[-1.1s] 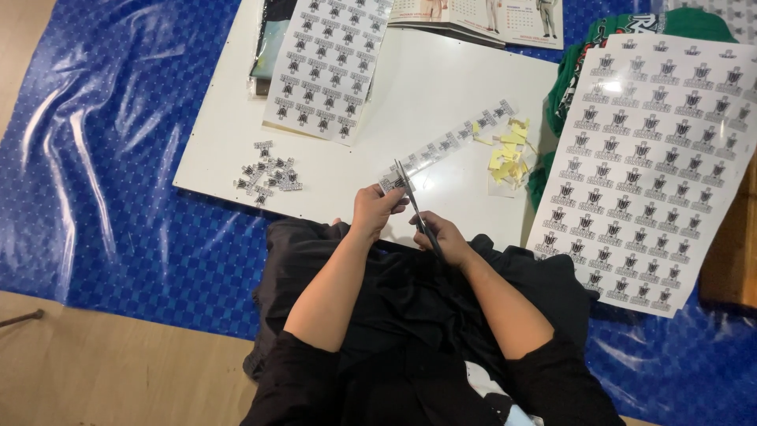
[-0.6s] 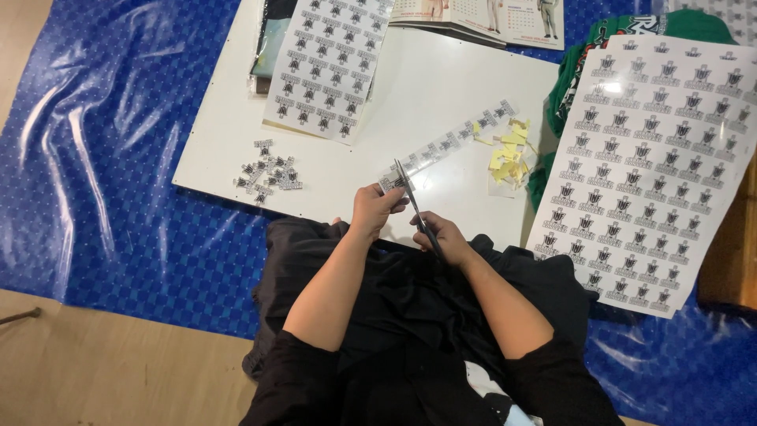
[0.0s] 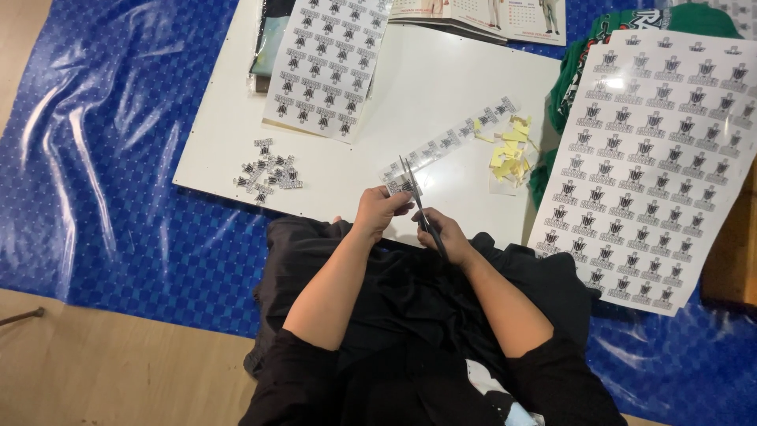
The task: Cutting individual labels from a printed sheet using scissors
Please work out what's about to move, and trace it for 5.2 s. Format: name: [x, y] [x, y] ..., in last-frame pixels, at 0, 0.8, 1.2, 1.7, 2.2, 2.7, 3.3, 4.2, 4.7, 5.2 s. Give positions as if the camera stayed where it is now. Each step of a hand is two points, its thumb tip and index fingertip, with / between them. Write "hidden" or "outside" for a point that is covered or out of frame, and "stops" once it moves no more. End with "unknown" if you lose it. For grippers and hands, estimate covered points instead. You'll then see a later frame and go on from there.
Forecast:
left hand: [413, 195]/[408, 196] [412, 194]/[408, 194] [413, 196]/[409, 196] [413, 199]/[410, 200] [416, 202]/[413, 201] [411, 193]/[407, 192] [399, 185]/[396, 188] [403, 198]/[398, 198] stops
right hand: [413, 234]/[413, 220] [413, 233]/[414, 221] [415, 239]/[411, 222] [418, 236]/[413, 221] [416, 237]/[414, 218] [418, 233]/[414, 217] [423, 233]/[416, 217] [436, 245]/[421, 236] stops

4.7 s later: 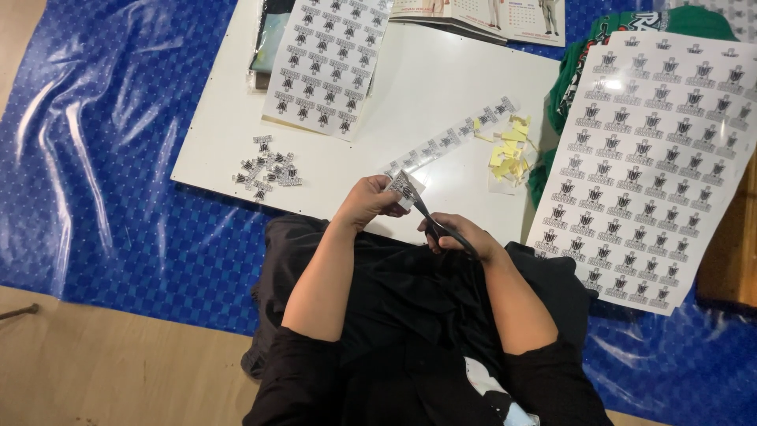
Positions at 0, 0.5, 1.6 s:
small cut printed label: [405, 189] [406, 190] [391, 171]
left hand: [403, 195]/[398, 194] [407, 198]/[402, 198] [393, 182]/[389, 182]

